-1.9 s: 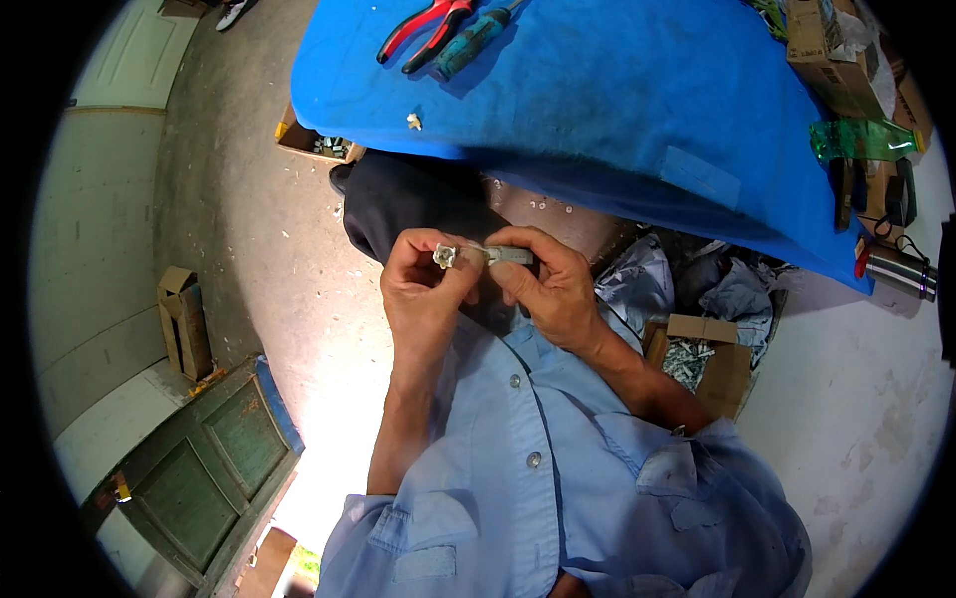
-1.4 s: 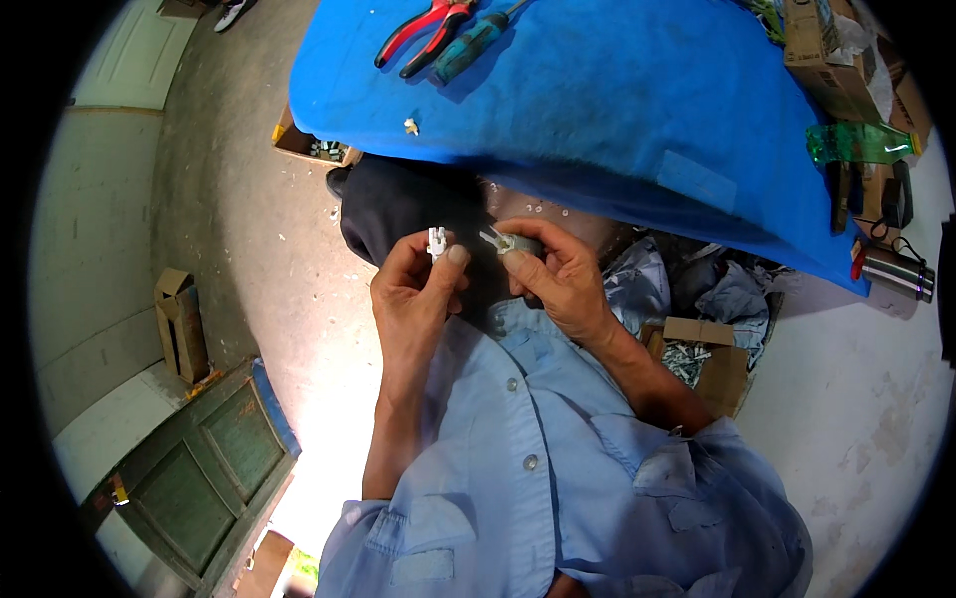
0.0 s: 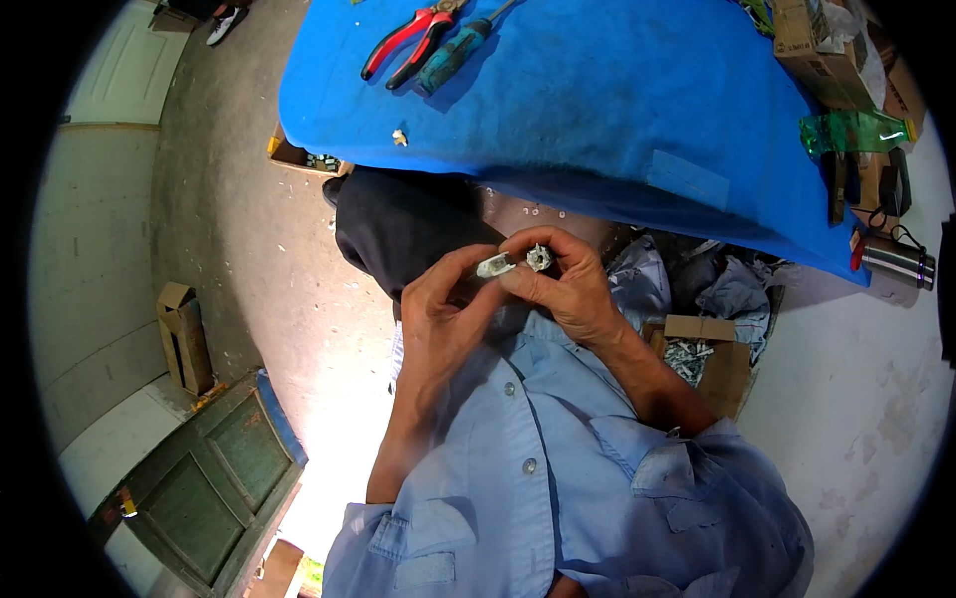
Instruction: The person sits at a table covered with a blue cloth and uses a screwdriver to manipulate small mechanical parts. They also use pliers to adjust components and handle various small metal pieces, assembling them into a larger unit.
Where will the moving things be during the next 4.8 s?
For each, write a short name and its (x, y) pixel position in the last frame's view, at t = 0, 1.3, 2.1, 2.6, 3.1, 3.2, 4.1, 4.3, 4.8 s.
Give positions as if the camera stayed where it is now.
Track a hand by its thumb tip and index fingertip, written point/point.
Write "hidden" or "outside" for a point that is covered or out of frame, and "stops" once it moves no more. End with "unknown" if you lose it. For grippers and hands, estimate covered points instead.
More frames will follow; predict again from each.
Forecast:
red and black pliers: (415, 39) (415, 39) (415, 39) (415, 39) (415, 39) (415, 39) (415, 39) (413, 38) (379, 85)
small silver motor: (539, 259) (771, 303) (685, 77) (793, 132) (694, 130) (688, 130) (683, 115) (676, 107) (661, 104)
left hand: (502, 280)/(493, 251) (472, 254)/(468, 233) (394, 144)/(389, 136) (686, 329)/(705, 302) (510, 213)/(498, 198) (497, 205)/(485, 192) (397, 56)/(372, 41) (407, 76)/(371, 46) (366, 94)/(345, 117)
right hand: (507, 277)/(501, 252) (757, 302)/(759, 295) (670, 81)/(654, 58) (778, 131)/(774, 116) (679, 138)/(677, 121) (672, 138)/(671, 121) (663, 118)/(664, 106) (657, 111)/(655, 99) (656, 115)/(642, 96)

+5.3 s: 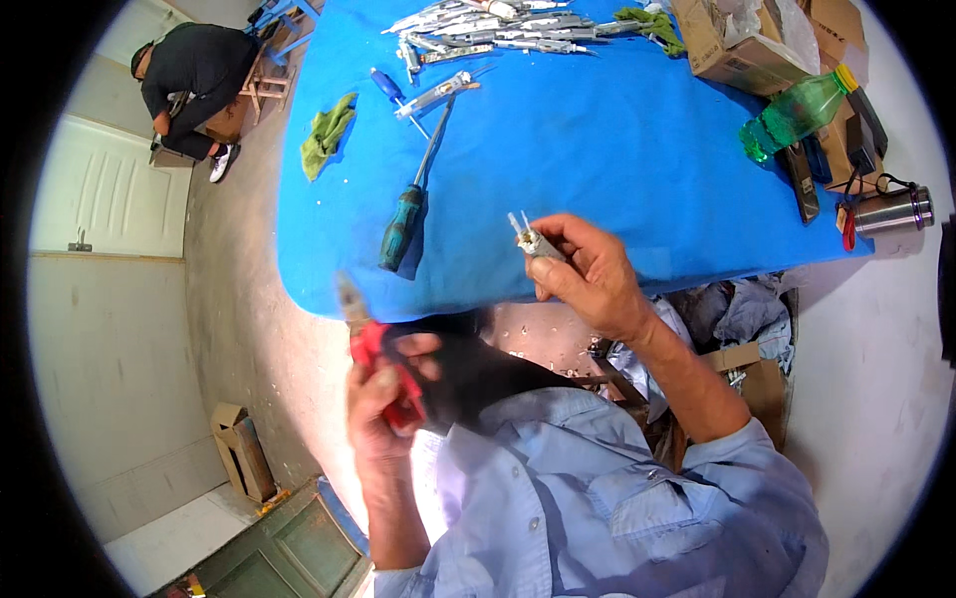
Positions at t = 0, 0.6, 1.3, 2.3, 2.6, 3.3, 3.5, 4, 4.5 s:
red and black pliers: (373, 353) (454, 365) (448, 367) (448, 370) (454, 370) (458, 374) (457, 375) (460, 373) (455, 362)
small silver motor: (541, 248) (510, 318) (505, 329) (502, 332) (503, 331) (497, 331) (494, 334) (497, 331) (494, 324)
left hand: (387, 374)/(395, 327) (466, 390)/(462, 367) (451, 388)/(441, 375) (454, 392)/(445, 375) (461, 394)/(450, 381) (481, 405)/(457, 354) (464, 398)/(447, 351) (469, 396)/(454, 356) (461, 382)/(439, 345)
right hand: (534, 266)/(524, 244) (499, 333)/(498, 303) (492, 340)/(492, 313) (490, 339)/(488, 318) (493, 341)/(489, 319) (492, 343)/(483, 318) (492, 342)/(481, 318) (491, 341)/(483, 318) (484, 334)/(482, 312)

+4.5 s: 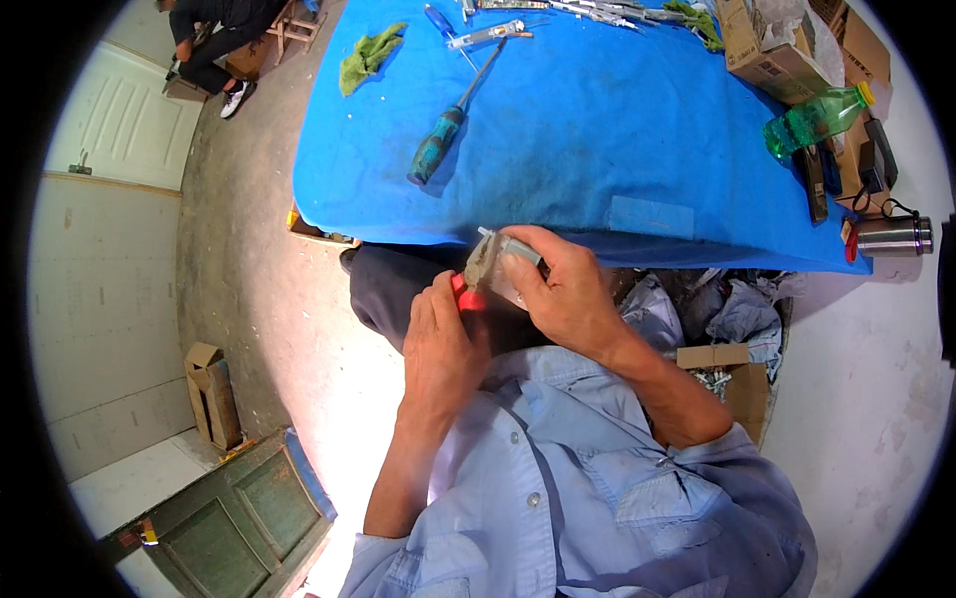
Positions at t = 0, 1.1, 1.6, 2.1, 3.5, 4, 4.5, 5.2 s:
red and black pliers: (471, 289) (360, 234) (351, 174) (363, 182) (307, 180) (336, 153) (328, 163) (328, 163)
small silver motor: (520, 251) (552, 211) (557, 163) (618, 114) (606, 118) (526, 77) (512, 85) (503, 88)
left hand: (469, 316)/(454, 271) (374, 258)/(352, 229) (363, 187)/(333, 167) (380, 194)/(358, 171) (318, 190)/(315, 193) (349, 153)/(321, 141) (481, 95)/(473, 95) (465, 99)/(465, 106)
right hand: (509, 258)/(507, 239) (554, 216)/(539, 205) (576, 156)/(548, 158) (633, 105)/(611, 109) (618, 109)/(599, 113) (529, 70)/(510, 74) (511, 80)/(489, 88) (499, 93)/(477, 87)

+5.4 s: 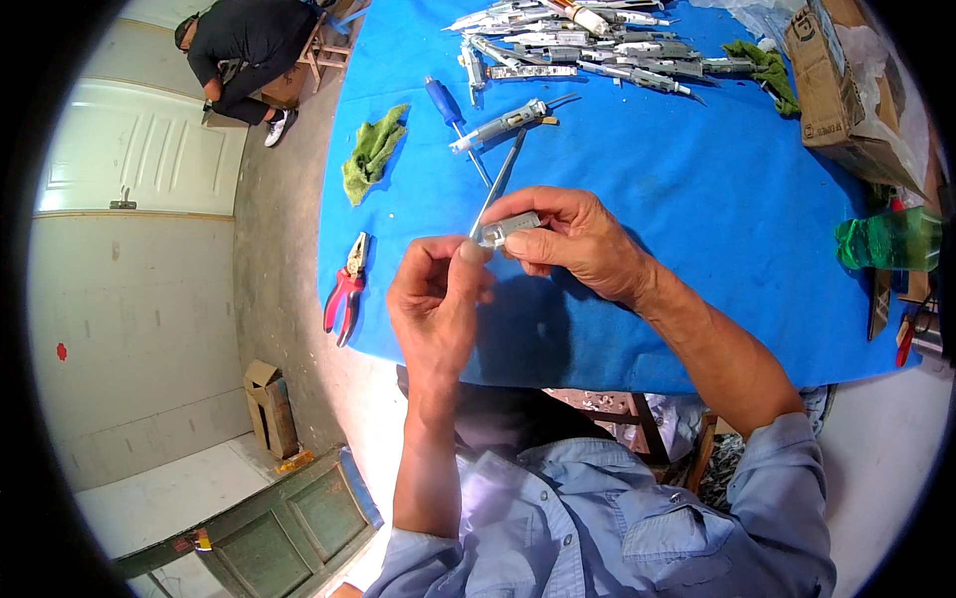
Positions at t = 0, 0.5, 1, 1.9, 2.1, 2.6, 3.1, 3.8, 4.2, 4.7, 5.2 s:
small silver motor: (514, 227) (520, 219) (506, 233) (511, 252) (520, 236) (529, 216) (672, 277) (705, 436) (571, 467) (542, 474) (527, 478)
small white plastic cap with pin: (487, 238) (482, 242) (452, 264) (456, 289) (436, 306) (422, 363) (461, 397) hidden hidden hidden hidden
left hand: (469, 242)/(473, 251) (466, 251)/(470, 252) (434, 263)/(437, 257) (436, 282)/(439, 276) (417, 299)/(421, 288) (400, 354)/(405, 343) (439, 389)/(451, 377) (595, 456)/(594, 437) (530, 475)/(531, 464) (521, 474)/(522, 466) (512, 476)/(507, 468)
right hand: (507, 243)/(483, 223) (510, 241)/(486, 217) (500, 257)/(494, 236) (502, 273)/(498, 251) (500, 259)/(504, 243) (496, 243)/(505, 225) (691, 264)/(667, 259) (678, 446)/(690, 425) (554, 475)/(559, 457) (538, 478)/(532, 463) (529, 483)/(518, 469)

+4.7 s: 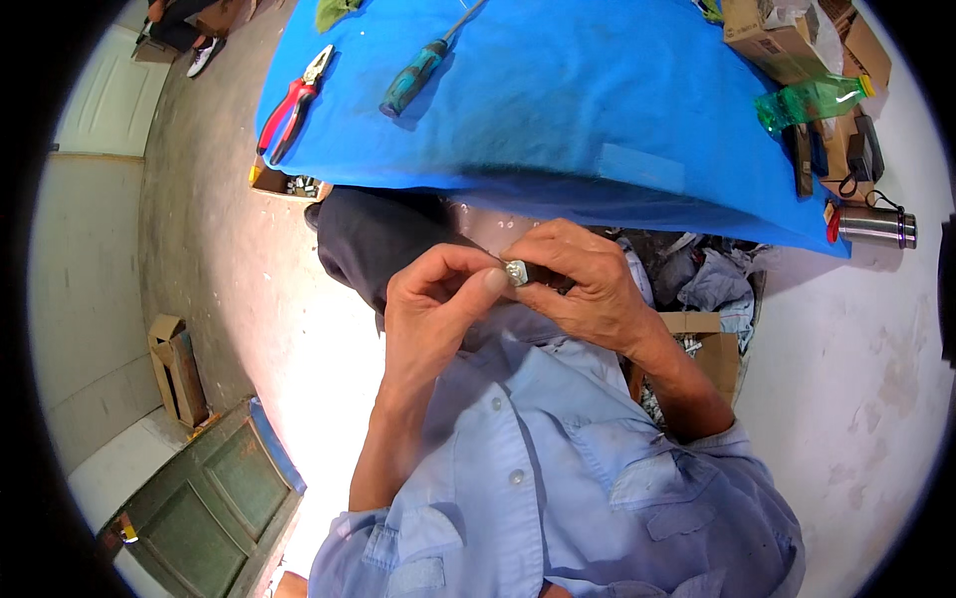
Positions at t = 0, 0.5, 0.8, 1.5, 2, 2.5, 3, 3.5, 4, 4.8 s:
small silver motor: (521, 274) (500, 290) (492, 282) (486, 280) (488, 267) (484, 267) (487, 274) (513, 235) (537, 199) (508, 214)
left hand: (497, 275)/(495, 269) (483, 286)/(473, 283) (466, 267)/(462, 270) (473, 269)/(465, 279) (471, 264)/(470, 270) (467, 265)/(464, 269) (474, 267)/(463, 282) (434, 253)/(449, 270) (427, 260)/(438, 275) (491, 260)/(481, 243)
right hand: (514, 288)/(510, 258) (501, 302)/(489, 276) (494, 295)/(482, 269) (488, 296)/(477, 268) (484, 287)/(477, 260) (479, 286)/(473, 261) (477, 291)/(471, 266) (506, 233)/(487, 228) (558, 179)/(514, 184) (531, 197)/(504, 194)

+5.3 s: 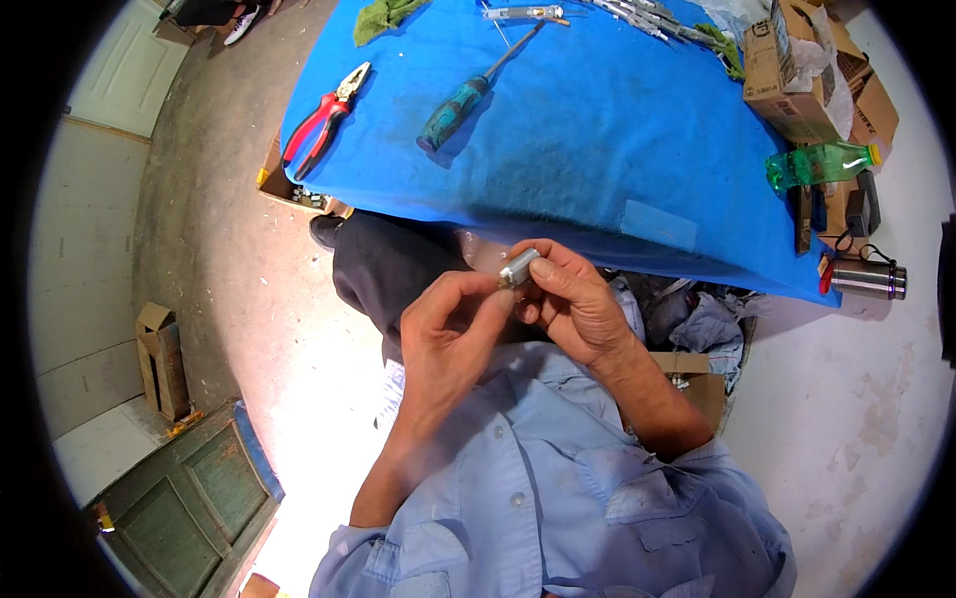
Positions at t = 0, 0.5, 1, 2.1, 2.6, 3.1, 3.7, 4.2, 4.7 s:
small silver motor: (518, 268) (517, 271) (477, 282) (310, 282) hidden hidden hidden hidden hidden
left hand: (504, 297)/(498, 283) (503, 301)/(499, 290) (455, 298)/(448, 293) (310, 288)/(312, 290) (342, 305)/(349, 307) (336, 326)/(343, 328) (273, 165)/(257, 161) (345, 134)/(317, 115) (343, 130)/(317, 110)
right hand: (541, 262)/(516, 251) (535, 262)/(511, 256) (503, 289)/(483, 264) (627, 176)/(627, 160) (630, 181)/(629, 164) (623, 186)/(625, 169) (602, 189)/(608, 170) (600, 179)/(602, 166) (558, 27)/(557, 7)

